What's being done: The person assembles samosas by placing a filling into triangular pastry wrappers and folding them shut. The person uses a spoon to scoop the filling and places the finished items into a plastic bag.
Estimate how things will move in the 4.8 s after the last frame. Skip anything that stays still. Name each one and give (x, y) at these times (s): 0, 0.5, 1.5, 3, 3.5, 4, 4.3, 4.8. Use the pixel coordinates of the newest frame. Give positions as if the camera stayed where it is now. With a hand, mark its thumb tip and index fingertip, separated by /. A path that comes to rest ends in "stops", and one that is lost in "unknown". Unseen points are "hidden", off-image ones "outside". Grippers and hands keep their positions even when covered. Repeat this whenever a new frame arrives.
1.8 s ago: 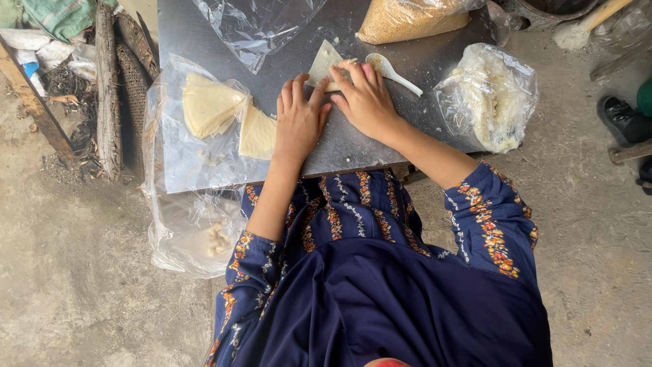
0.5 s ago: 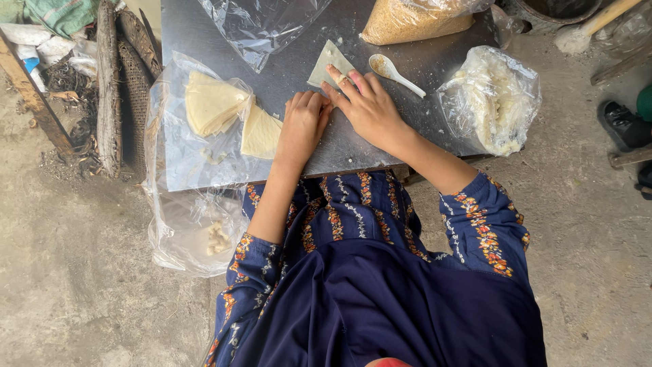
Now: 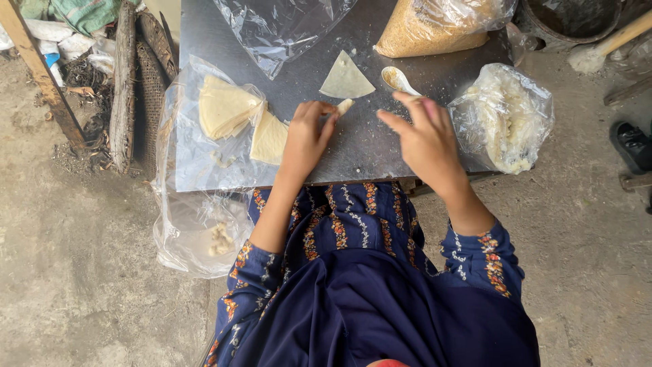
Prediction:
small rolled pastry: (341, 108) (120, 236) hidden hidden hidden hidden hidden hidden
white plastic spoon: (401, 85) (401, 85) (407, 83) hidden hidden hidden outside (361, 71)
left hand: (337, 115)/(333, 109) (119, 246)/(113, 251) (173, 217)/(175, 204) (324, 82)/(326, 80) (327, 85)/(330, 78) (325, 88)/(330, 82) stops
right hand: (403, 126)/(381, 115) (432, 128)/(422, 121) (434, 110)/(436, 101) unknown

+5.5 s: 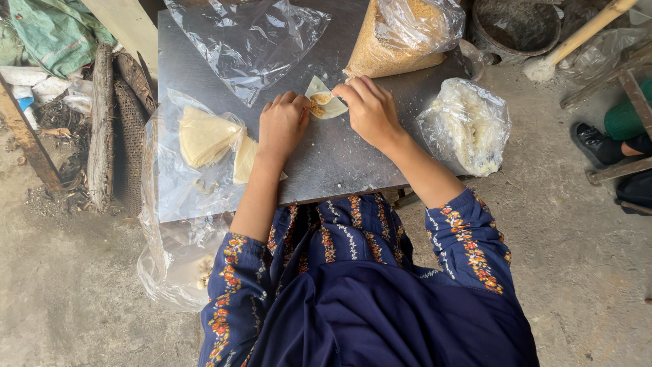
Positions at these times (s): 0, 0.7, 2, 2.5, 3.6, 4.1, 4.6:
white plastic spoon: (325, 98) (362, 83) (371, 90) stops
left hand: (305, 111)/(304, 106) (311, 115)/(318, 105) (315, 114)/(315, 108) (313, 106)/(312, 104) (315, 110)/(312, 105) (318, 113)/(316, 109) (318, 108)/(313, 100)
right hand: (347, 94)/(339, 90) (382, 79)/(385, 76) (330, 115)/(324, 103) (326, 111)/(322, 105) (327, 108)/(326, 107) (321, 106)/(323, 103) (319, 109)/(322, 104)

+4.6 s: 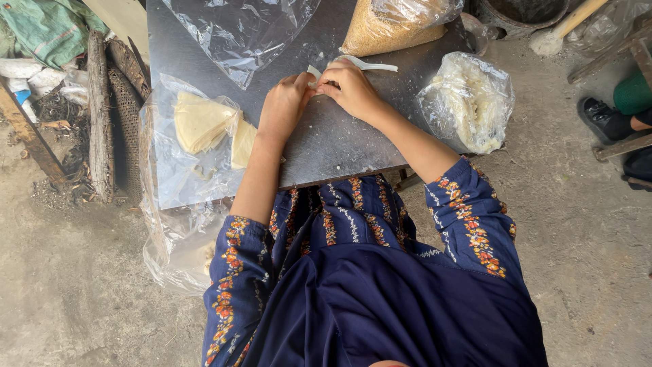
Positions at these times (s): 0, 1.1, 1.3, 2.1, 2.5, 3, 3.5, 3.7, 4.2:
left hand: (315, 90)/(310, 82) (312, 91)/(312, 73) (313, 90)/(310, 85) (310, 87)/(312, 71) (309, 90)/(310, 68) (308, 90)/(315, 67) (304, 88)/(311, 76) (309, 89)/(310, 73) (311, 85)/(307, 66)
right hand: (316, 91)/(319, 86) (312, 84)/(313, 80) (312, 88)/(316, 83) (314, 82)/(315, 73) (313, 76)/(314, 71) (314, 72)/(313, 63) (332, 58)/(324, 42) (332, 64)/(318, 52) (324, 90)/(311, 69)

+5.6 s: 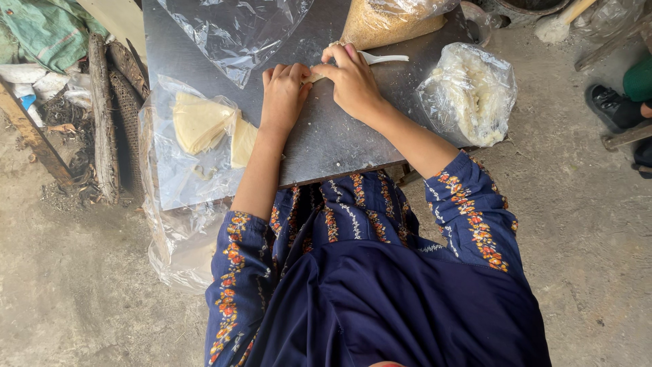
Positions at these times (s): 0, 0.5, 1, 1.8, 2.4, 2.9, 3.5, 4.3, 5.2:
triangular pastry wrapper: (315, 76) (319, 75) (317, 76) (317, 74) (318, 73) (317, 75) (214, 174) hidden hidden
left hand: (310, 85)/(307, 72) (310, 85)/(309, 74) (310, 84)/(307, 75) (310, 83)/(306, 74) (311, 83)/(306, 75) (312, 84)/(306, 75) (208, 195)/(191, 184) (156, 258)/(145, 261) (315, 177)/(302, 149)
right hand: (334, 74)/(314, 71) (339, 83)/(313, 79) (342, 87)/(318, 86) (343, 87)/(315, 82) (341, 85)/(316, 76) (337, 80)/(327, 71) (405, 43)/(400, 23) (310, 151)/(307, 145) (341, 127)/(336, 127)

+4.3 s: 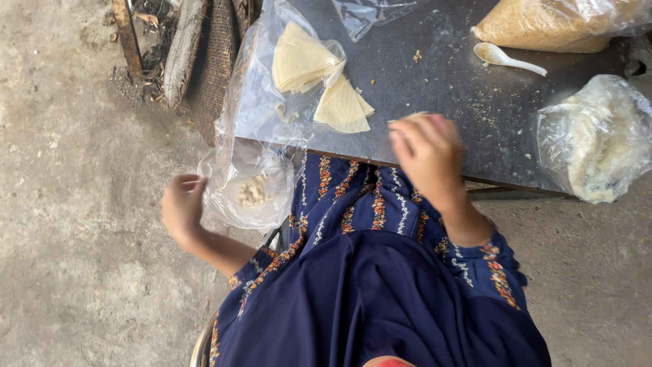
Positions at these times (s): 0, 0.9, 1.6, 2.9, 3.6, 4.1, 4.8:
triangular pastry wrapper: hidden (439, 136) (404, 143) (456, 66) stops
triangular pastry wrapper: hidden hidden hidden (357, 124) (373, 145) (372, 140) (414, 110)
left hand: (206, 177)/(194, 175) (396, 163)/(396, 130) (376, 141)/(380, 110) (347, 122)/(346, 121) (362, 145)/(363, 139) (372, 153)/(362, 137) (329, 130)/(333, 128)
right hand: (396, 134)/(397, 128) (442, 123)/(435, 120) (399, 135)/(397, 127) (368, 136)/(365, 96) (380, 142)/(374, 133) (378, 150)/(368, 140) (420, 97)/(414, 98)

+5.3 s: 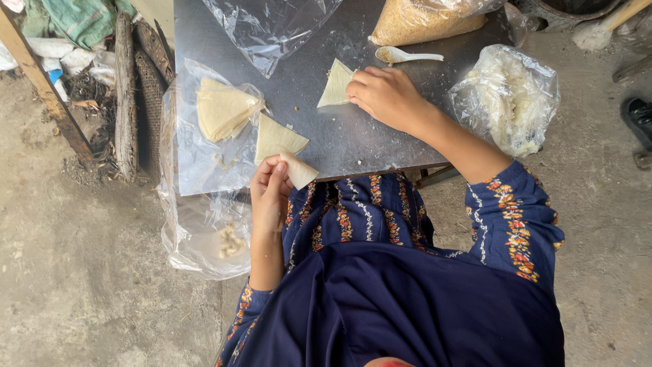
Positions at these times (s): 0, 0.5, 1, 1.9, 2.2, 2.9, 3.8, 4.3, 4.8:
triangular pastry wrapper: (300, 171) (313, 171) (318, 170) (348, 103) (337, 114) (349, 125) (349, 125) (347, 121) (350, 117)
left hand: (280, 164)/(288, 160) (301, 166)/(305, 158) (305, 167)/(307, 159) (302, 162)/(295, 155) (296, 154)/(289, 145) (293, 150)/(288, 148) (287, 153)/(284, 149) (292, 153)/(286, 148) (273, 138)/(270, 139)
right hand: (353, 102)/(355, 97) (361, 121)/(354, 104) (364, 111)/(367, 104) (356, 87)/(358, 84) (354, 117)/(351, 112) (371, 115)/(370, 110) (371, 123)/(373, 104) (361, 137)/(359, 130) (361, 140)/(365, 123)

